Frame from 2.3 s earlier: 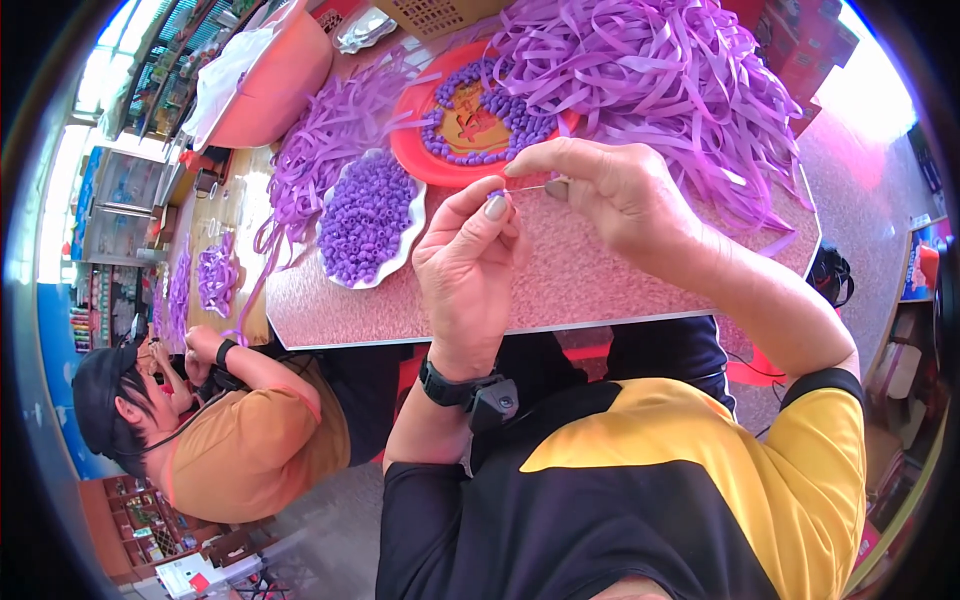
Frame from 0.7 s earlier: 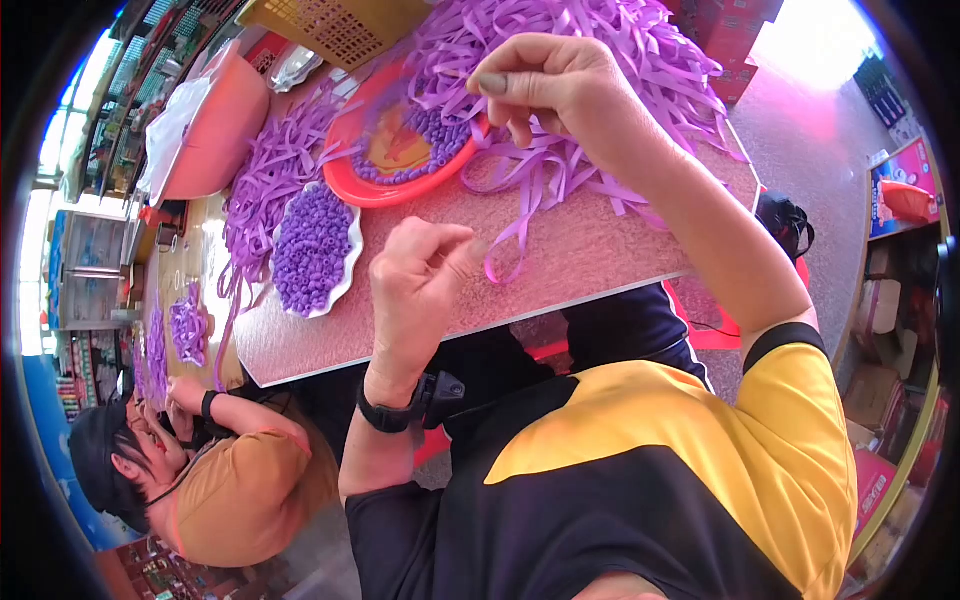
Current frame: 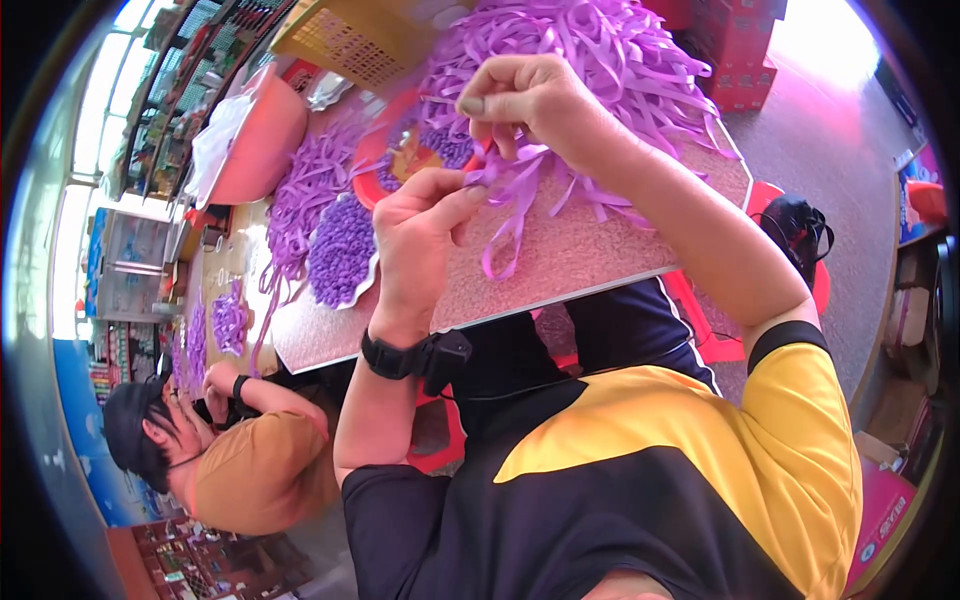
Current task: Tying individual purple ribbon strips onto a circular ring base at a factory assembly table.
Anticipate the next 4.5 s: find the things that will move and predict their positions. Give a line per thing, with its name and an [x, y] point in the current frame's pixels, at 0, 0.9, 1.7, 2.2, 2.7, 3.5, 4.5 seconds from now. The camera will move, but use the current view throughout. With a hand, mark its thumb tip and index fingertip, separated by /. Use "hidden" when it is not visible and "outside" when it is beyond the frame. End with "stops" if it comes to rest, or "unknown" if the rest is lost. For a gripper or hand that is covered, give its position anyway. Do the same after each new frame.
bunch of long purple ribbon strips: [506, 187] [493, 211] [259, 77] [409, 228] [421, 297] [441, 266] [443, 265]
left hand: [482, 195]/[483, 193] [487, 208]/[468, 182] [99, 108]/[118, 89] [247, 340]/[254, 350] [310, 294]/[271, 280] [433, 274]/[430, 268] [433, 282]/[420, 261]
right hand: [466, 107]/[462, 111] [473, 176]/[472, 177] [412, 121]/[380, 107] [593, 126]/[593, 129] [558, 195]/[559, 197] [587, 100]/[589, 112] [563, 114]/[547, 112]

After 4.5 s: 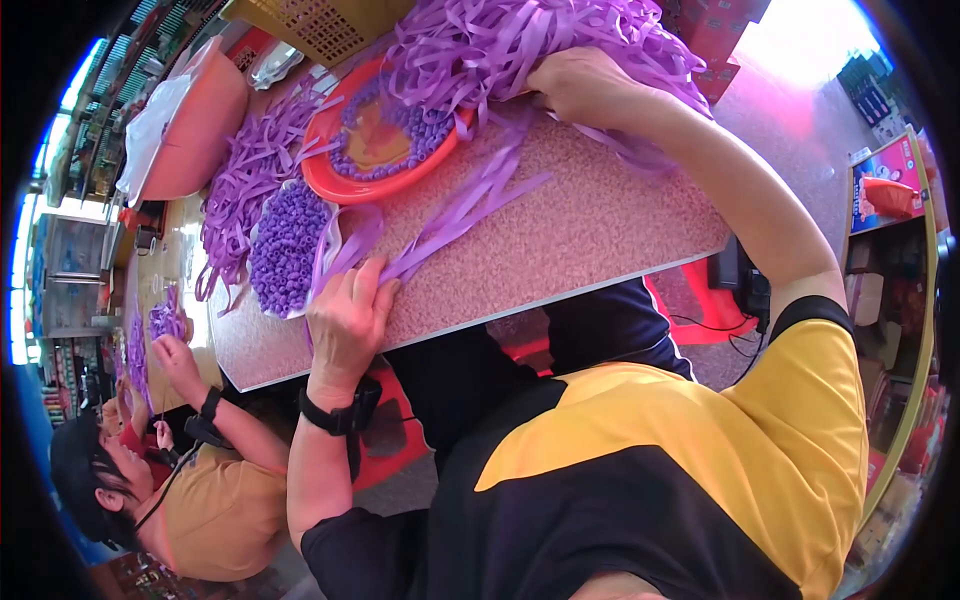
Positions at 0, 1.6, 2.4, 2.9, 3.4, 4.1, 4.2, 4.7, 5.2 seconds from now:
thin metal needle: hidden hidden [405, 243] [432, 235] [443, 206] [525, 198] [523, 189] [511, 145] [499, 103]
bunch of long purple ribbon strips: [405, 261] [395, 284] [385, 290] [383, 291] [388, 288] [405, 294] [416, 289] [413, 269] [438, 252]
single purple ribbon strip: hidden hidden hidden hidden hidden hidden hidden [593, 176] [527, 141]
left hand: [396, 282]/[381, 258] [381, 294]/[388, 269] [378, 294]/[375, 270] [374, 293]/[370, 271] [380, 295]/[377, 271] [386, 295]/[392, 279] [395, 294]/[402, 279] [397, 281]/[395, 256] [411, 244]/[399, 172]
right hand: [544, 96]/[526, 93] [538, 109]/[533, 106] [443, 236]/[427, 220] [450, 226]/[444, 216] [481, 208]/[469, 203] [548, 196]/[538, 182] [563, 165]/[554, 145] [556, 149]/[557, 141] [516, 138]/[515, 127]

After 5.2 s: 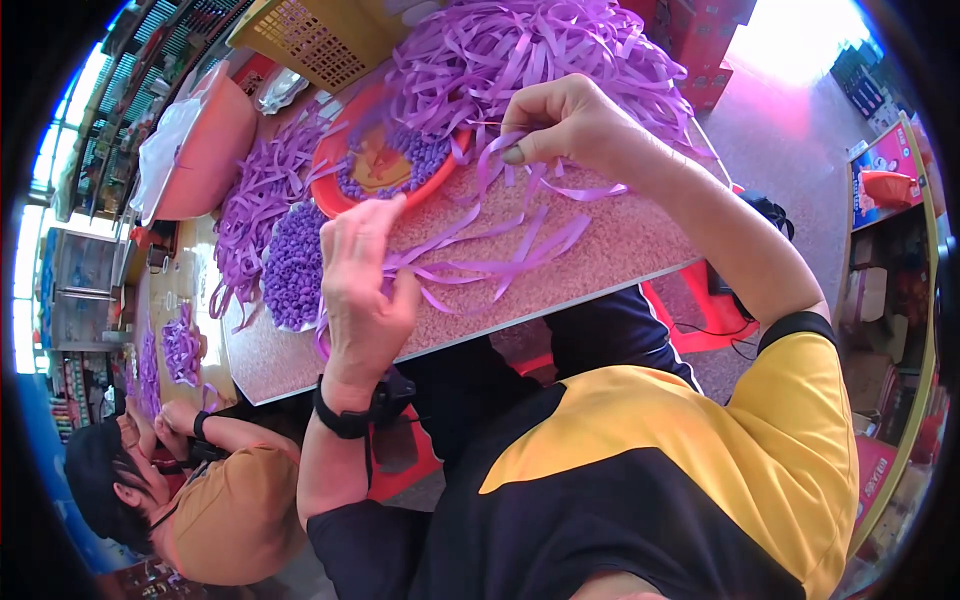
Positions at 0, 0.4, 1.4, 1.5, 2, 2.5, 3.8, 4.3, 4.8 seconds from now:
thin metal needle: [489, 127] [475, 115] hidden hidden hidden hidden [440, 130] [449, 120] [457, 153]
single purple ribbon strip: [518, 162] [499, 144] [455, 145] [479, 148] [423, 165] [415, 170] [449, 152] [451, 151] [461, 162]
left hand: [414, 262]/[399, 196] [476, 153]/[476, 143] [384, 147]/[384, 152] [414, 139]/[415, 143] [365, 137]/[392, 134] [346, 143]/[367, 136] [424, 160]/[435, 153] [430, 161]/[437, 158] [441, 159]/[445, 158]
right hand: [506, 160]/[505, 149] [504, 152]/[486, 133] [513, 159]/[516, 164] [513, 134]/[511, 140] [459, 135]/[445, 119] [442, 184]/[446, 183] [474, 120]/[462, 124] [475, 104]/[464, 125] [484, 143]/[474, 143]

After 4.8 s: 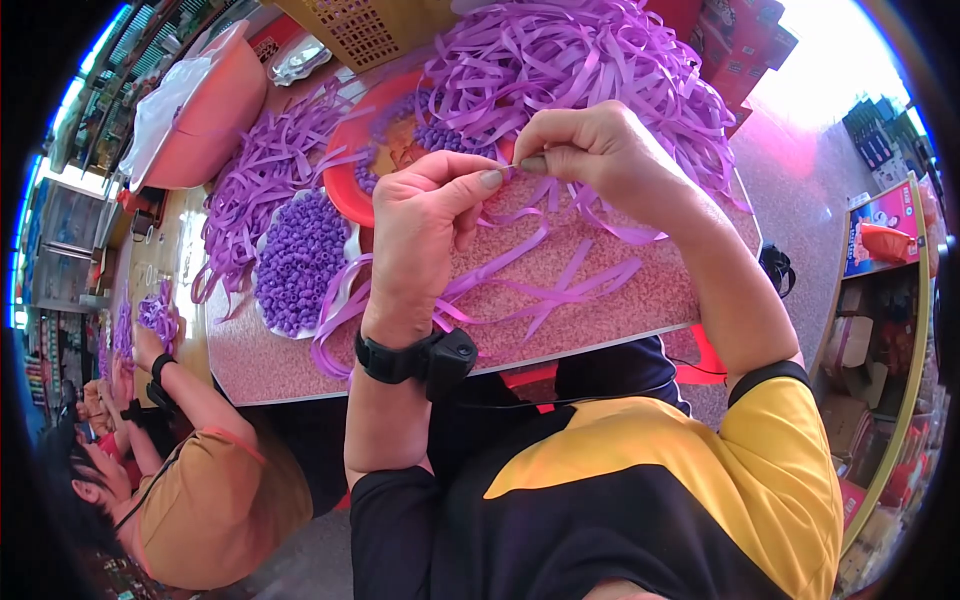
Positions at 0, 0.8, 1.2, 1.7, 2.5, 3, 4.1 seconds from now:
thin metal needle: [509, 167] [510, 163] [517, 162] [512, 146] hidden hidden hidden
single purple ribbon strip: [513, 177] [510, 172] [516, 171] [535, 145] [543, 183] [528, 180] [495, 183]
left hand: [494, 171]/[497, 170] [492, 168]/[503, 167] [496, 169]/[506, 164] [470, 165]/[471, 167] [511, 175]/[505, 164] [505, 194]/[498, 191] [425, 255]/[421, 249]
right hand: [540, 161]/[528, 158] [546, 157]/[534, 148] [550, 154]/[540, 145] [571, 134]/[564, 120] [543, 157]/[537, 146] [562, 164]/[562, 152] [604, 135]/[598, 131]

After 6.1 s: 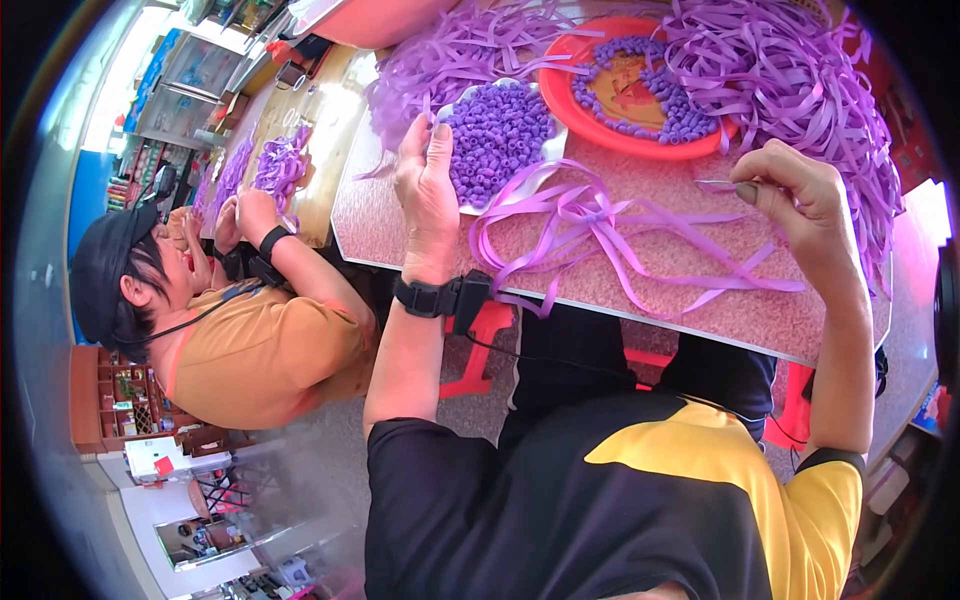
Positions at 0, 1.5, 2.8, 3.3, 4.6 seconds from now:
thin metal needle: [715, 183] [709, 201] [705, 200] [706, 201] [712, 193]
left hand: [440, 123]/[422, 117] [515, 127]/[514, 117] [562, 136]/[552, 132] [562, 141]/[554, 135] [560, 125]/[559, 119]
right hand: [748, 190]/[746, 180] [747, 209]/[737, 196] [748, 211]/[737, 194] [743, 208]/[736, 193] [745, 199]/[741, 189]

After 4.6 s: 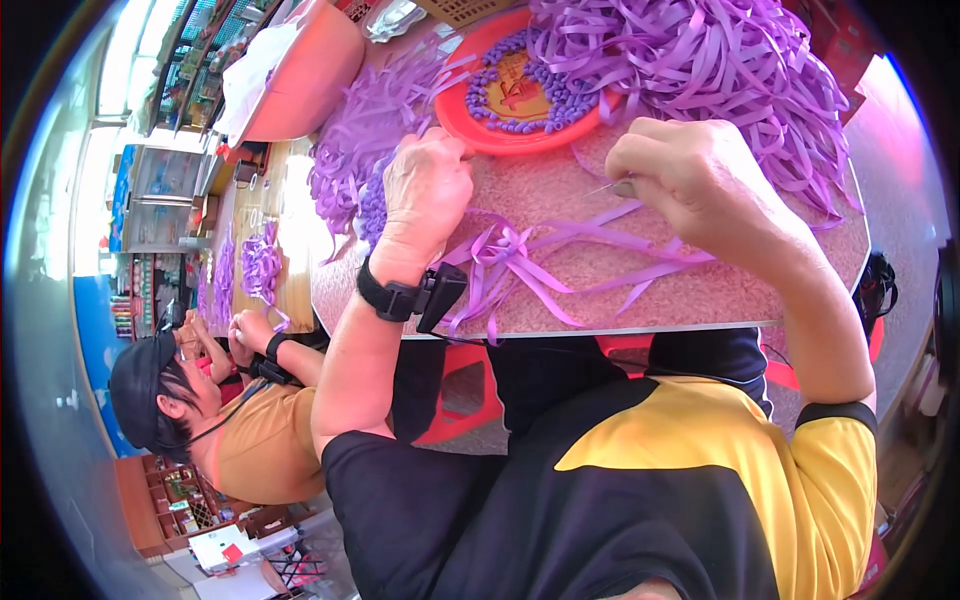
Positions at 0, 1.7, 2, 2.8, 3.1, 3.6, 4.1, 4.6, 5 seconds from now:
thin metal needle: [605, 186] [596, 163] [595, 164] [605, 94] [592, 99] [596, 138] [598, 156] [596, 170] [616, 140]
small purple bead: hidden hidden hidden hidden hidden [557, 149] [573, 158] [592, 173] [639, 144]
left hand: [463, 166]/[463, 159] [507, 175]/[509, 164] [507, 170]/[506, 165] [623, 198]/[634, 178] [627, 193]/[635, 178] [543, 150]/[552, 136] [561, 162]/[565, 144] [579, 178]/[582, 158] [370, 231]/[361, 216]
right hand: [643, 177]/[633, 169] [640, 150]/[639, 145] [642, 150]/[636, 146] [648, 99]/[647, 88] [645, 105]/[639, 91] [654, 137]/[635, 124] [650, 158]/[626, 144] [633, 166]/[608, 158] [648, 157]/[624, 131]

